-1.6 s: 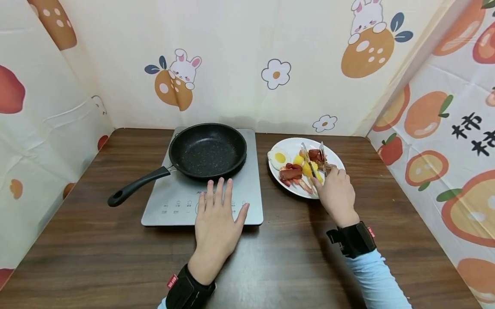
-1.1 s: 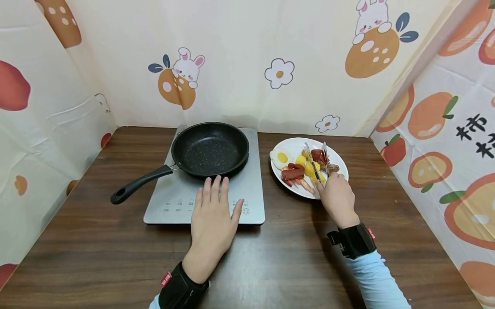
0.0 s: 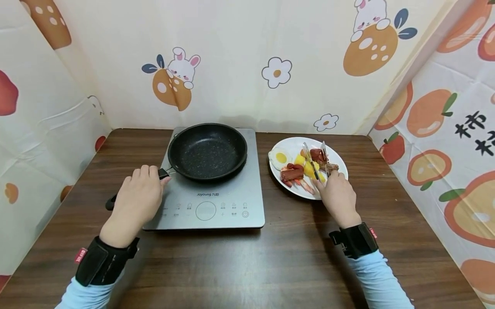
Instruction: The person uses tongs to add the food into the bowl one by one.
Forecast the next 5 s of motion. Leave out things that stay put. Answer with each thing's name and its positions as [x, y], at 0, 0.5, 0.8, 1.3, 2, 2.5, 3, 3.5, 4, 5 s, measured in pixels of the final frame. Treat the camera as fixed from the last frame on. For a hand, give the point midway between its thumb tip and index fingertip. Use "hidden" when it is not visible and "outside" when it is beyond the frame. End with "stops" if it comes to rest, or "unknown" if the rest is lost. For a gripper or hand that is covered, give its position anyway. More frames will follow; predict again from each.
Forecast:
metal tongs: [319, 167] [319, 167] [319, 168] [319, 166] [307, 156] [294, 160] [295, 161] [295, 157] [295, 155] [242, 131]
fried egg: [279, 158] [279, 158] [279, 158] [279, 158] [279, 158] [279, 158] [279, 158] [277, 156] [277, 153] [222, 131]
left hand: [159, 181] [158, 170] [159, 165] stops
right hand: [326, 180] [327, 180] [326, 179] [325, 178] [319, 171] [307, 174] [307, 174] [306, 171] [307, 168] [258, 145]

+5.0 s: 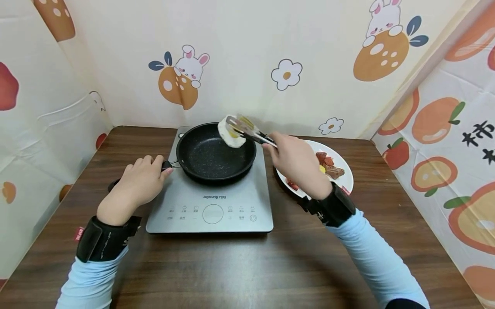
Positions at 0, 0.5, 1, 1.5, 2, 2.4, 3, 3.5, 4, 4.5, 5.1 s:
metal tongs: [254, 133] [231, 136] [230, 140] [229, 142] [228, 143] [229, 144] [233, 146] [261, 151] [319, 152] [332, 161] [333, 159]
fried egg: [231, 132] [213, 146] stops
right hand: [269, 148] [242, 148] [242, 152] [242, 154] [242, 156] [241, 155] [245, 159] [274, 163] [330, 168] [342, 176] [345, 172]

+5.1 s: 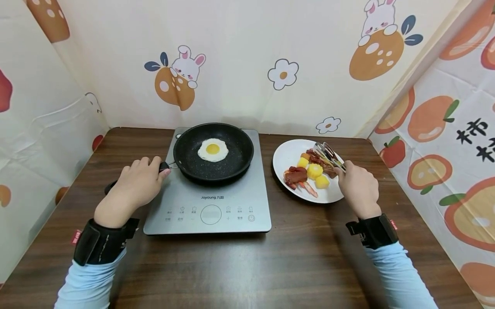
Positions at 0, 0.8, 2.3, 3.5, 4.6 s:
metal tongs: [330, 158] [330, 155] [276, 136] [241, 147] [243, 148]
reddish-brown meat slice: [317, 154] [315, 150] [253, 127] [227, 142] [228, 144]
right hand: [343, 171] [342, 168] [289, 150] [254, 161] [255, 161]

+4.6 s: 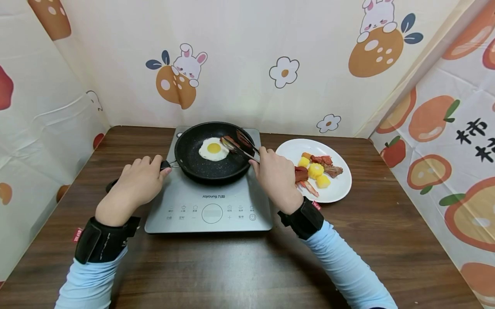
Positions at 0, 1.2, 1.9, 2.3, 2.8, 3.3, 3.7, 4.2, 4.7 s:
metal tongs: [244, 147] [271, 148] [322, 165] [331, 172] [331, 173] [330, 173] [332, 172] [332, 171] [328, 169]
right hand: [257, 160] [286, 161] [333, 179] [345, 188] [344, 189] [344, 190] [345, 190] [346, 188] [342, 187]

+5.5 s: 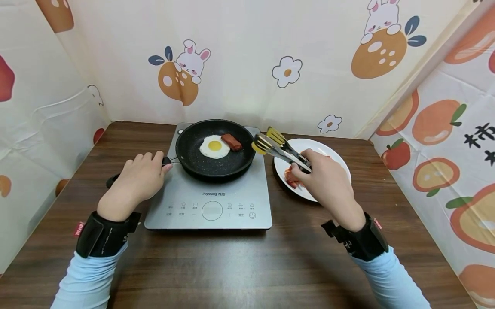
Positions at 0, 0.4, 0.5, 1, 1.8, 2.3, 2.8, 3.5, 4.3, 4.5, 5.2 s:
metal tongs: [283, 150] [257, 149] [255, 150] [248, 151] [250, 152] [252, 153] [252, 154] [256, 155] [317, 149] [319, 151] [318, 158]
round yellow corn piece: [262, 144] [240, 149] [238, 151] stops
right hand: [298, 166] [276, 165] [273, 165] [264, 165] [266, 167] [267, 170] [268, 170] [271, 168] [332, 165] [331, 169] [327, 170]

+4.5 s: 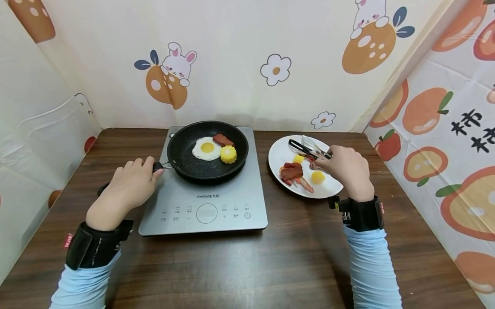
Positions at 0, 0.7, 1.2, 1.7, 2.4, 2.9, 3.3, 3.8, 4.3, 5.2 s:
metal tongs: [311, 149] [310, 155] [310, 150] [305, 144] [269, 138] [255, 149] [254, 153] [230, 161] [227, 161] [224, 162]
small yellow food chunk: [299, 159] [299, 159] [296, 156] [289, 147] [246, 140] [236, 155] [234, 156] [211, 165] stops
right hand: [323, 166] [319, 167] [321, 163] [318, 156] [283, 151] [269, 162] [269, 167] [246, 172] [243, 172] [239, 170]

